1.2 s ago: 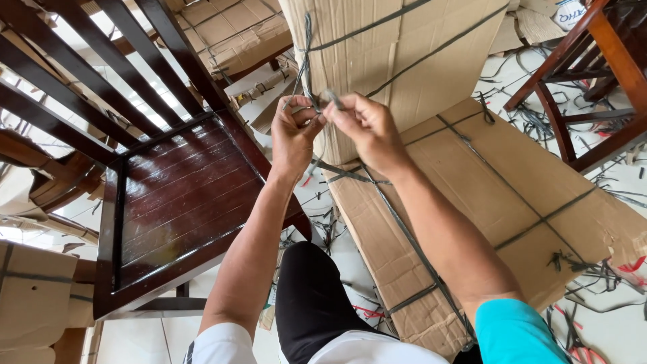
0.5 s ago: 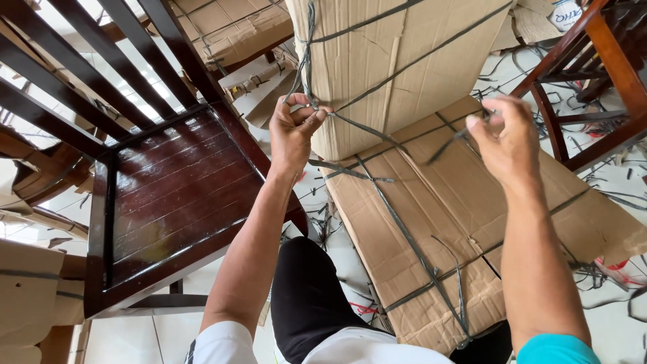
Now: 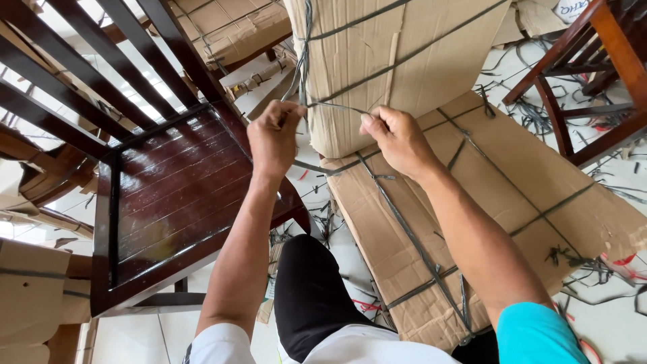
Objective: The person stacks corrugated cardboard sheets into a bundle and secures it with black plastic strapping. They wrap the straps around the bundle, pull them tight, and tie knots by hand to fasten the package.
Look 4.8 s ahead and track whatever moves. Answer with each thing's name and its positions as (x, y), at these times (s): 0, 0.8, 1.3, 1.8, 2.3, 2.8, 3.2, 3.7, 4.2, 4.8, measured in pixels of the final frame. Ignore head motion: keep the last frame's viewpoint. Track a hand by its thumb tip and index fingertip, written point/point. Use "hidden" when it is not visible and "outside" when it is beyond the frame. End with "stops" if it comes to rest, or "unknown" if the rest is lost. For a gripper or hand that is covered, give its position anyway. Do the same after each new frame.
black plastic strap: (315, 103) (311, 96) (319, 113) (313, 90) (324, 98) (319, 99) (319, 101) (320, 90) (327, 84) (328, 89)
left hand: (302, 109)/(298, 113) (244, 129)/(250, 133) (292, 156)/(307, 147) (254, 109)/(270, 111) (261, 150)/(272, 160) (231, 147)/(233, 148) (313, 108)/(301, 96) (311, 80)/(315, 91) (291, 82)/(299, 93) (297, 84)/(298, 100)
right hand: (363, 115)/(363, 133) (342, 100)/(335, 118) (328, 93)/(321, 104) (335, 84)/(331, 94) (345, 84)/(350, 88) (345, 95)/(346, 101) (337, 96)/(340, 102) (334, 93)/(336, 98) (401, 84)/(398, 78) (425, 92)/(421, 66)

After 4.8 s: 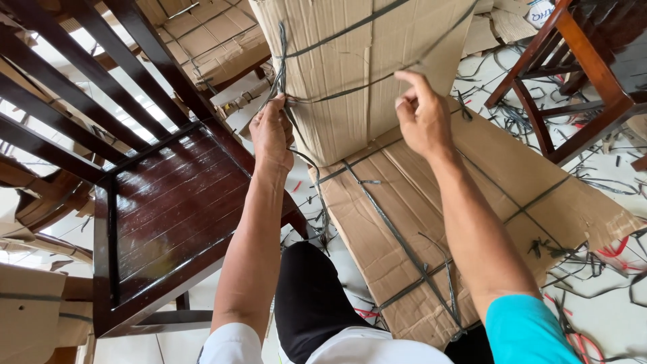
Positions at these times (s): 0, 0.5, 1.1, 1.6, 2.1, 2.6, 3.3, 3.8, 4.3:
black plastic strap: (311, 100) (306, 98) (305, 108) (296, 115) (301, 119) (313, 118) (306, 106) (302, 94) (297, 97)
left hand: (282, 97)/(283, 112) (284, 97)/(282, 112) (282, 112)/(290, 121) (279, 111)/(293, 113) (301, 122)/(308, 113) (307, 112)/(308, 130) (286, 112)/(290, 118) (259, 98)/(263, 103) (276, 112)/(282, 116)
right hand: (402, 98)/(396, 75) (459, 74)/(447, 48) (343, 112)/(341, 109) (317, 135)/(321, 149) (323, 137)/(316, 138) (342, 106)/(332, 82) (331, 99)/(332, 103) (357, 88)/(355, 91) (346, 106)/(352, 117)

